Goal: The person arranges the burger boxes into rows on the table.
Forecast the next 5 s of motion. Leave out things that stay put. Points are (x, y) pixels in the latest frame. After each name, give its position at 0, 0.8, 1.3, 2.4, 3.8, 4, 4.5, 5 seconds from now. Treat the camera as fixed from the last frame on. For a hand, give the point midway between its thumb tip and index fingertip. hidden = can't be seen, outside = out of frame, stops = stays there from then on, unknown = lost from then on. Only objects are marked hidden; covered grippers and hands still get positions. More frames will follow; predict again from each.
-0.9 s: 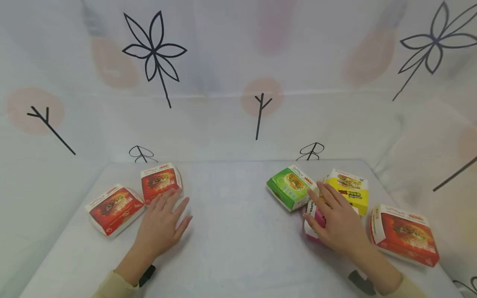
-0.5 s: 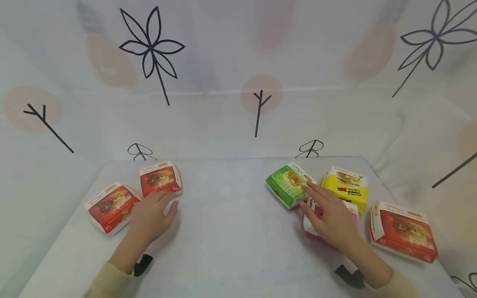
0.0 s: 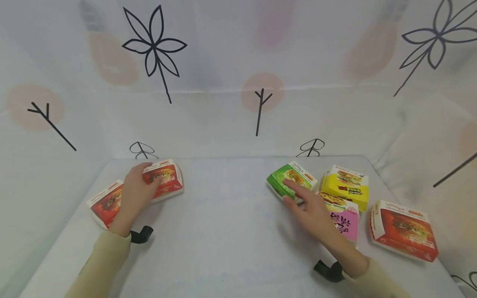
small red burger box: (162, 180) (171, 181) (176, 183) (201, 181) (206, 176) (206, 176) (208, 179) (208, 181)
left hand: (162, 171) (172, 174) (178, 175) (203, 175) (204, 175) (200, 175) (203, 179) (202, 179)
right hand: (290, 191) (258, 192) (249, 190) (226, 172) (227, 170) (232, 171) (232, 174) (228, 175)

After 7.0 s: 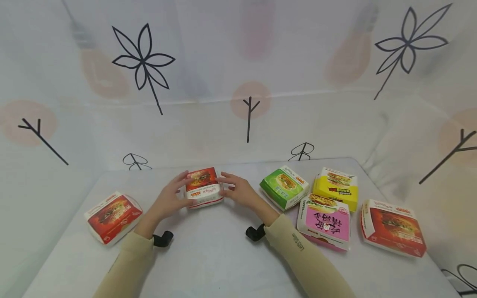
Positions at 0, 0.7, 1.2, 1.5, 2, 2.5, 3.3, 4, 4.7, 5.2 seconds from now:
small red burger box: (203, 187) (207, 184) (210, 178) stops
small red burger box: (113, 218) (113, 218) (113, 218) (113, 218) (113, 218) (113, 218) (115, 217) (146, 220) (192, 220) (209, 220)
left hand: (202, 190) (205, 188) (208, 182) (210, 180) (206, 179) (163, 181) (108, 206) (144, 209) (192, 207) (212, 207)
right hand: (223, 187) (225, 187) (227, 181) (227, 179) (228, 178) (228, 178) (228, 178) (231, 178) (231, 185) (226, 198)

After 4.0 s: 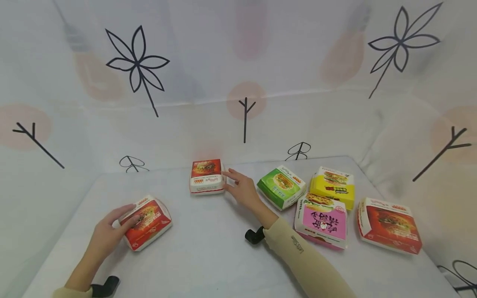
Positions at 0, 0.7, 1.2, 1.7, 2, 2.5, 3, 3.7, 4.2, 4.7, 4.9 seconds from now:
small red burger box: (144, 223) (189, 222) (206, 221) (212, 222) (211, 222) (208, 219) (204, 219) stops
left hand: (142, 212) (190, 209) (210, 209) (215, 209) (209, 217) (197, 217) (190, 214) (195, 220) (194, 218) (188, 217) (190, 215)
right hand: (229, 179) (229, 186) (223, 199) (223, 203) (223, 204) (225, 207) (228, 214) (223, 220) (225, 215) (231, 212) (231, 212)

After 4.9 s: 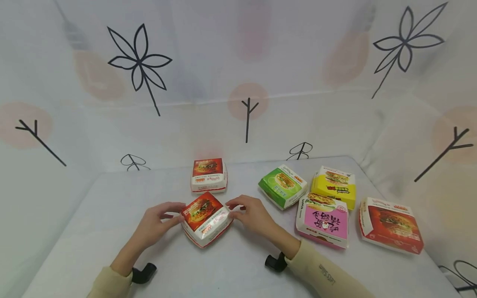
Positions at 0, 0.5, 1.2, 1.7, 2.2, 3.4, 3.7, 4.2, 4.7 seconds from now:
small red burger box: (206, 219) (207, 219) (207, 216) (207, 215) (207, 213) (209, 208) stops
left hand: (192, 213) (202, 222) (202, 221) (202, 220) (203, 218) stops
right hand: (233, 211) (226, 218) stops

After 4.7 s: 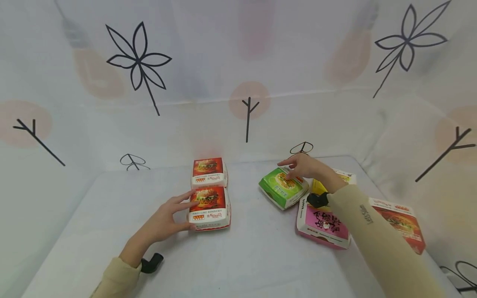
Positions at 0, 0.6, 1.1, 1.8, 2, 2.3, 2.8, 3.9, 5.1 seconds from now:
green burger box: (283, 186) (276, 183) (267, 178) (259, 176) (260, 176) (256, 175) (256, 175) (256, 176) (259, 177)
right hand: (289, 172) (282, 169) (275, 167) (269, 164) (269, 164) (269, 163) (271, 165) (278, 167) (277, 171)

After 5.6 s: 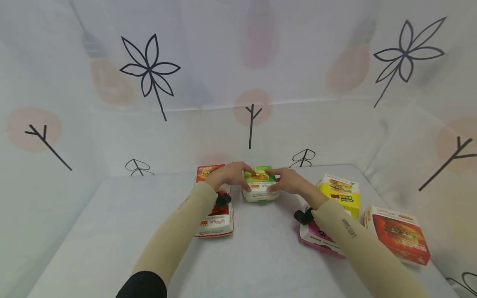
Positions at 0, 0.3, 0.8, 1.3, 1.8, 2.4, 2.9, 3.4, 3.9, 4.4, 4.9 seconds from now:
pink burger box: (325, 228) (325, 228) (325, 228) (325, 228) (325, 228) (328, 230) (326, 231) (311, 230) (286, 225) (276, 222) (274, 221)
right hand: (273, 180) (272, 179) (273, 177) (289, 172) (318, 188) (343, 212) (346, 219) (330, 219) (304, 215) (294, 213) (293, 211)

